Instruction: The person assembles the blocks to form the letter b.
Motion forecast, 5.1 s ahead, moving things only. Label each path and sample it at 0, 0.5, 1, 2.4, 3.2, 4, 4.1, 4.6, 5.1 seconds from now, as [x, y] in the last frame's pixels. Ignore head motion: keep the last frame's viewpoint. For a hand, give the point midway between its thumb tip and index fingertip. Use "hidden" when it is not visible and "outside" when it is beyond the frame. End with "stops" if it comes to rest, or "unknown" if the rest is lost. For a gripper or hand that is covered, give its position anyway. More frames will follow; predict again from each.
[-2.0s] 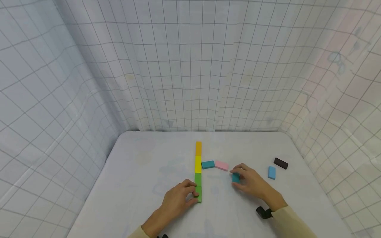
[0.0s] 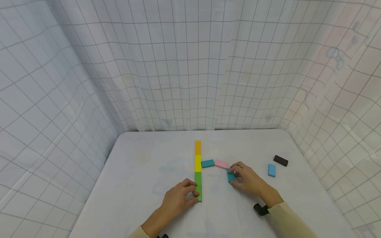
light blue block: [272, 171] [272, 171] [272, 171] [272, 171] [272, 171] [273, 174] [272, 174] [268, 174] [263, 176]
right hand: [224, 178] [223, 177] [224, 176] [246, 173] [258, 170] [262, 174] [262, 174] [259, 175] [255, 177]

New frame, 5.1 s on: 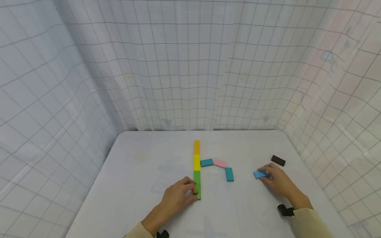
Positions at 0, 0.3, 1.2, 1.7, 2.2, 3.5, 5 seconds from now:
light blue block: [261, 174] [257, 175] [255, 174] [250, 175] [245, 176] [231, 180] [215, 190]
right hand: [252, 176] [250, 176] [247, 175] [243, 176] [238, 177] [224, 182] [208, 191]

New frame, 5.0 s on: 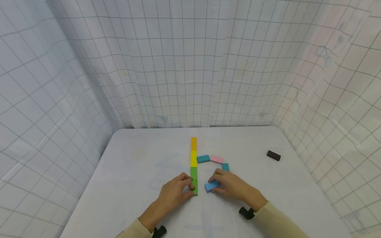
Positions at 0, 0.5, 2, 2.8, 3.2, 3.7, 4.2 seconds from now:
light blue block: [212, 186] [207, 187] stops
right hand: [205, 187] [199, 189] [197, 190] [202, 184] [208, 180] [213, 175] [218, 171]

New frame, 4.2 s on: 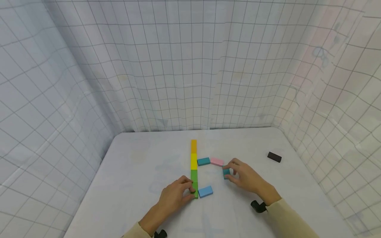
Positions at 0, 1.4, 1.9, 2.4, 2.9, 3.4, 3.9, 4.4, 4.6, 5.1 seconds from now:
black block: [274, 157] [274, 157] [274, 157] [274, 157] [274, 157] [274, 157] [272, 157] [268, 158] [267, 157] [257, 155]
right hand: [219, 174] [238, 162] [246, 159] [256, 158] [265, 154] [266, 156] [266, 157] [262, 158] [260, 158] [252, 157]

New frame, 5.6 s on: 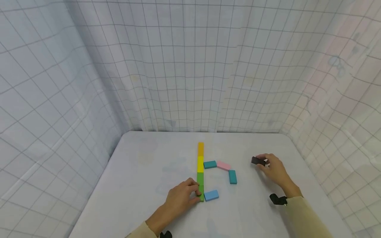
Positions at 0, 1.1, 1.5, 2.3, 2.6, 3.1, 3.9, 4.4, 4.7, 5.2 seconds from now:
black block: [258, 161] [247, 164] [244, 168] [238, 174] [235, 177] [231, 181] [227, 186] [226, 188] stops
right hand: [251, 162] [240, 165] [237, 168] [230, 175] [228, 177] [224, 182] [219, 187] [218, 189] stops

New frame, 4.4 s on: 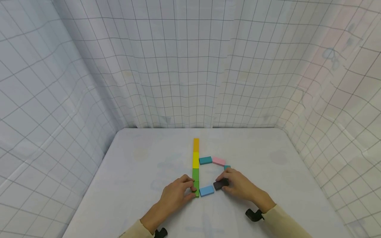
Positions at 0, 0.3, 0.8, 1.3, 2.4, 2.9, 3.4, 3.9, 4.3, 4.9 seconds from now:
right hand: [213, 185] [213, 185] [212, 185] [216, 178] [218, 171] stops

